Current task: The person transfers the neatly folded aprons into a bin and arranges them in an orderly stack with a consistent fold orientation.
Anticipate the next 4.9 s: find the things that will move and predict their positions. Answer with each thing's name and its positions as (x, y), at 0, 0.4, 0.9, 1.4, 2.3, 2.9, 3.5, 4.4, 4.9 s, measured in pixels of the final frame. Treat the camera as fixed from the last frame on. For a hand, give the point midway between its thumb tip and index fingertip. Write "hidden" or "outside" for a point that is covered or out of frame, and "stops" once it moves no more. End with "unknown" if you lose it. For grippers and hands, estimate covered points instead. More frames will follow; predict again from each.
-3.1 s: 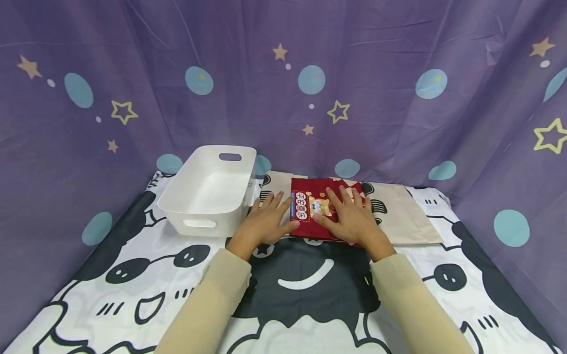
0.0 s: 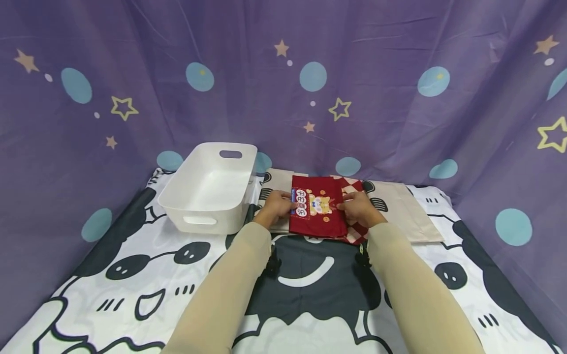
folded red apron with cartoon print: (317, 205) (317, 204) (316, 203) (315, 201) (316, 195) (315, 190) (313, 186) (305, 177) (299, 173)
left hand: (288, 201) (287, 199) (287, 199) (286, 198) (286, 192) (284, 187) (281, 181) (272, 171) (266, 167)
right hand: (333, 203) (333, 203) (331, 201) (331, 196) (333, 190) (333, 185) (331, 181) (325, 172) (319, 169)

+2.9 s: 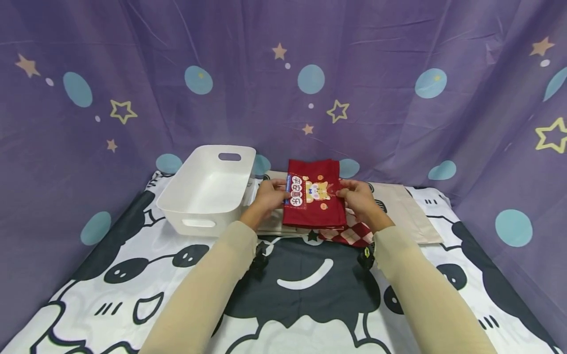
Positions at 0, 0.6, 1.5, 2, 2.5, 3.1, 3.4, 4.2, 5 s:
folded red apron with cartoon print: (314, 192) (311, 188) (303, 179) (297, 176) (286, 175) (274, 172) (268, 172) (246, 172) (231, 171)
left hand: (283, 189) (280, 183) (271, 173) (264, 169) (254, 169) (242, 167) (237, 167) (216, 168) (203, 164)
right hand: (331, 187) (330, 183) (323, 174) (317, 170) (308, 169) (296, 167) (290, 166) (270, 165) (257, 164)

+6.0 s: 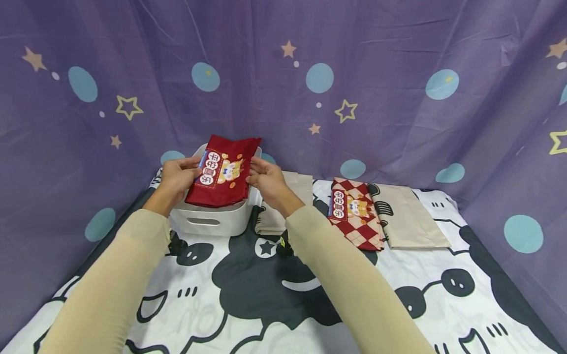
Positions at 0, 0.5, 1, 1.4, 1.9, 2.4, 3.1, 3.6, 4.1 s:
folded red apron with cartoon print: (224, 171) (225, 194) stops
left hand: (195, 165) (192, 163) (201, 163) (214, 165) (232, 169) (253, 172) (275, 180) (282, 186) (279, 197)
right hand: (243, 168) (246, 169) (248, 167) (258, 167) (275, 169) (294, 171) (306, 178) (303, 183) (300, 188)

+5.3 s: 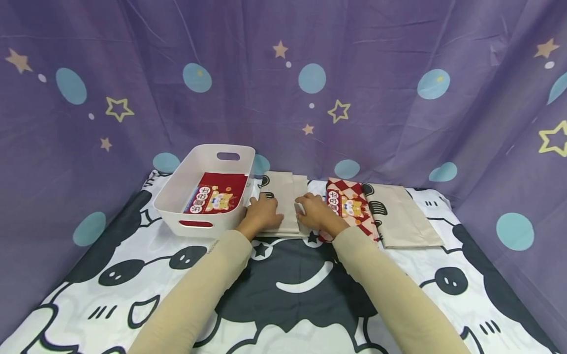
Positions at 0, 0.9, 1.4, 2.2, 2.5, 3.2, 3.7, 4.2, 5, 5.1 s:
folded beige apron with utensil print: (284, 204) (289, 202) (290, 203) (291, 203) (292, 202) (296, 201) (298, 196) (300, 193) (304, 184) (304, 184)
left hand: (272, 212) (276, 210) (274, 206) (258, 206) (262, 204) (268, 201) (268, 198) (269, 194) (271, 185) (271, 184)
right hand: (290, 207) (297, 203) (299, 199) (307, 203) (306, 205) (305, 202) (309, 197) (311, 192) (316, 182) (317, 181)

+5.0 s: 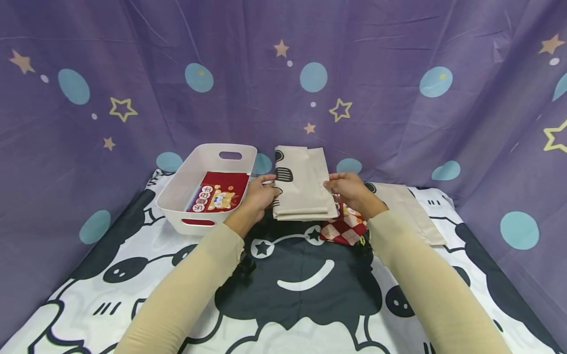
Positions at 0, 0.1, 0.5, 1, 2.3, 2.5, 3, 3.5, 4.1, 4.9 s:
folded beige apron with utensil print: (302, 182) (302, 181) (301, 178) (295, 174) (271, 172) (263, 171) (247, 172) (237, 173) (222, 169) (209, 171)
left hand: (272, 184) (272, 183) (269, 180) (264, 174) (239, 171) (233, 171) (220, 173) (210, 172) (197, 170) (186, 172)
right hand: (318, 180) (318, 180) (317, 176) (312, 171) (289, 167) (283, 166) (271, 166) (262, 169) (248, 167) (235, 176)

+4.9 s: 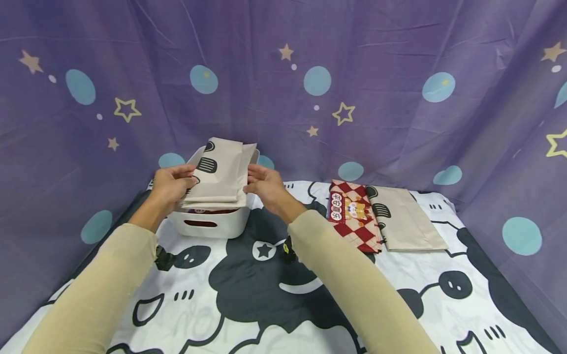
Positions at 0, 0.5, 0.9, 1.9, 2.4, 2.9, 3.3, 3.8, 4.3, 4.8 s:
folded beige apron with utensil print: (220, 172) (217, 171) (227, 193) stops
left hand: (190, 173) (188, 171) (188, 169) (212, 172) (228, 171) (243, 169) (258, 172) (279, 177) (292, 183) (307, 191)
right hand: (239, 177) (237, 176) (239, 177) (252, 172) (267, 172) (285, 173) (305, 175) (327, 179) (354, 186) (379, 194)

